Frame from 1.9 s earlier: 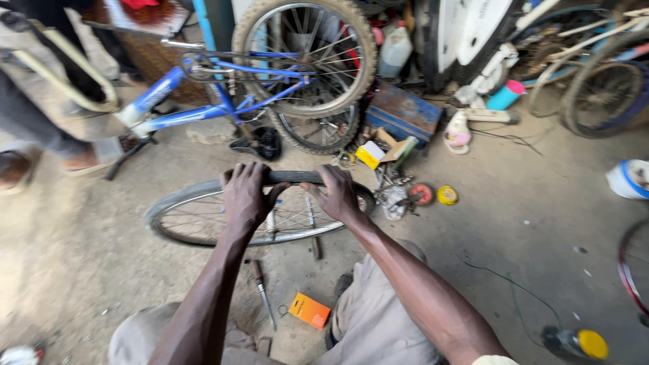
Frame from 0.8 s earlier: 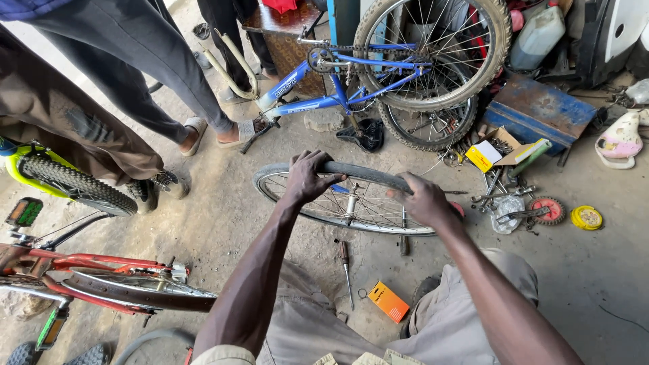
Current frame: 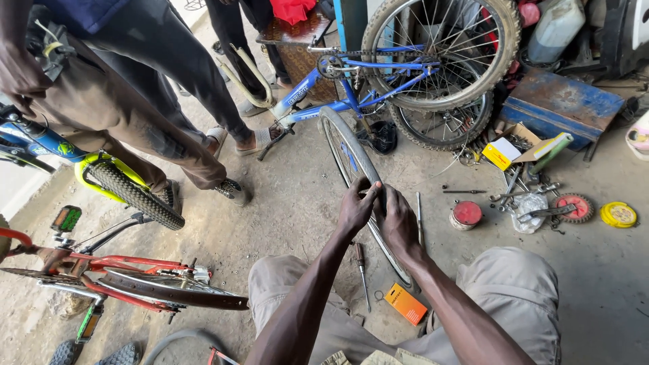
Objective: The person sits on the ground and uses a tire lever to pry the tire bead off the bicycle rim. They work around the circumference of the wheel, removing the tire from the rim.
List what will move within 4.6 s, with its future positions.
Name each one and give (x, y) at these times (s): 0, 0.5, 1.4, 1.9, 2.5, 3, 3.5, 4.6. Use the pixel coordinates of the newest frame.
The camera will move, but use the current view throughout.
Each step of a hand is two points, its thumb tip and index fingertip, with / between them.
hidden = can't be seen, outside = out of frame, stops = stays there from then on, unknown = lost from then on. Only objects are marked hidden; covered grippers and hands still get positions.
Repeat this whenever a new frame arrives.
bicycle wheel with grey tire: (367, 201) (372, 198) (392, 215) (387, 226) (376, 221) (373, 220) (374, 218) (378, 217)
left hand: (377, 182)/(371, 180) (390, 184)/(386, 182) (397, 197)/(383, 183) (378, 209)/(371, 191) (372, 200)/(361, 188) (371, 197)/(359, 186) (371, 193)/(359, 182) (403, 193)/(393, 175)
right hand: (377, 201)/(382, 188) (391, 210)/(394, 194) (407, 201)/(417, 186) (402, 209)/(404, 194) (394, 200)/(400, 185) (391, 197)/(398, 189) (396, 193)/(400, 182) (405, 187)/(410, 179)

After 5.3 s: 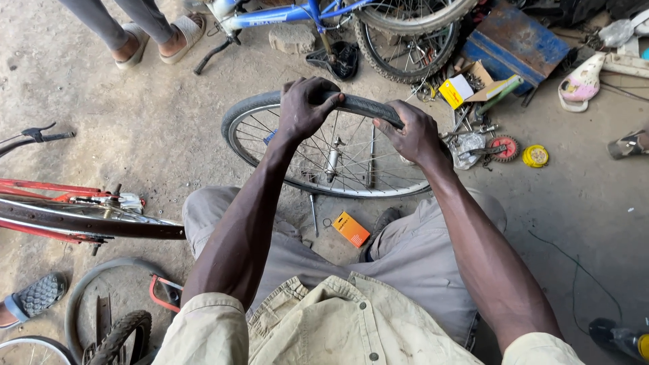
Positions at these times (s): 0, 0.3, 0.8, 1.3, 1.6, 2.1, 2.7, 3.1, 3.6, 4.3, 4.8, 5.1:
bicycle wheel with grey tire: (336, 147) (332, 151) (332, 154) (332, 158) (334, 158) (332, 156) (326, 128) (334, 143) (322, 137) (317, 131) stops
left hand: (345, 97)/(336, 96) (331, 91)/(319, 106) (326, 99)/(316, 115) (323, 108)/(317, 118) (340, 126)/(325, 119) (336, 121)/(322, 114) (345, 134)/(335, 117) (335, 115)/(332, 88) (335, 114)/(318, 101) (333, 107)/(315, 94) (364, 116)/(357, 97) (349, 107)/(340, 93)
right hand: (376, 122)/(382, 112) (366, 134)/(376, 122) (364, 142)/(377, 130) (362, 146)/(380, 135) (365, 146)/(384, 137) (372, 144)/(384, 130) (364, 121)/(375, 110) (347, 130)/(358, 115) (345, 117)/(356, 102) (373, 110)/(384, 108) (378, 117)/(393, 113) (370, 117)/(382, 110)

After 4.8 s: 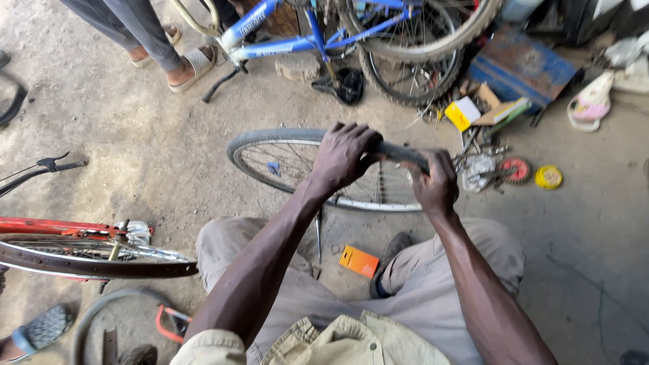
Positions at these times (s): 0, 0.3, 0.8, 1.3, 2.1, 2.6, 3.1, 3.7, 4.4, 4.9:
bicycle wheel with grey tire: (337, 170) (336, 173) (337, 181) (348, 173) (331, 172) (337, 166) (336, 167) (331, 169) (378, 189) (392, 192)
left hand: (383, 161)/(376, 142) (368, 153)/(359, 138) (353, 153)/(343, 134) (353, 147)/(334, 132) (342, 137)/(337, 125) (353, 136)/(348, 121) (328, 140)/(321, 125) (387, 160)/(381, 144) (401, 173)/(402, 162) (433, 182)/(434, 167)
right hand: (398, 163)/(412, 158) (389, 161)/(401, 154) (370, 153)/(381, 149) (378, 141)/(392, 137) (381, 142)/(391, 138) (405, 145)/(410, 144) (404, 152)/(407, 144) (404, 167)/(410, 154) (420, 177)/(432, 164) (471, 187)/(486, 177)

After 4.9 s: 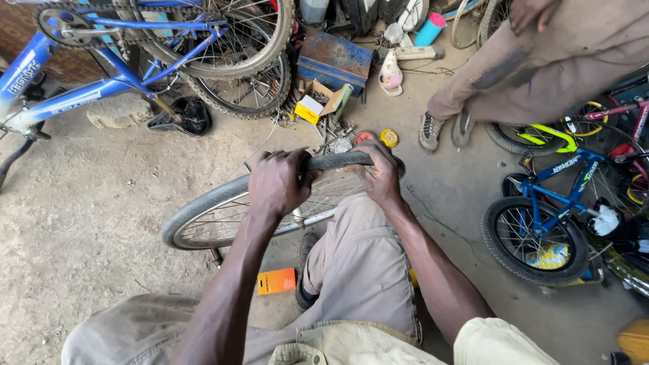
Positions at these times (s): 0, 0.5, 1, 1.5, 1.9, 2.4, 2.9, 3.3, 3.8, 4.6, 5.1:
bicycle wheel with grey tire: (282, 201) (307, 189) (297, 191) (296, 187) (283, 198) (249, 223) (252, 219) (251, 212) (254, 204) (269, 177) (268, 172)
left hand: (313, 176)/(307, 163) (358, 169)/(344, 157) (363, 168)/(345, 157) (357, 161)/(336, 151) (278, 174)/(251, 170) (217, 202)/(196, 194) (218, 194)/(201, 197) (224, 182)/(204, 188) (221, 185)/(198, 167) (183, 213)/(175, 199) (170, 210)/(170, 202)
right hand: (343, 167)/(350, 154) (368, 167)/(377, 157) (377, 165)/(381, 159) (381, 165)/(382, 153) (345, 171)/(345, 153) (258, 189)/(257, 177) (253, 180)/(252, 159) (259, 168)/(260, 155) (258, 155)/(270, 144) (330, 129)/(326, 111) (341, 121)/(333, 108)

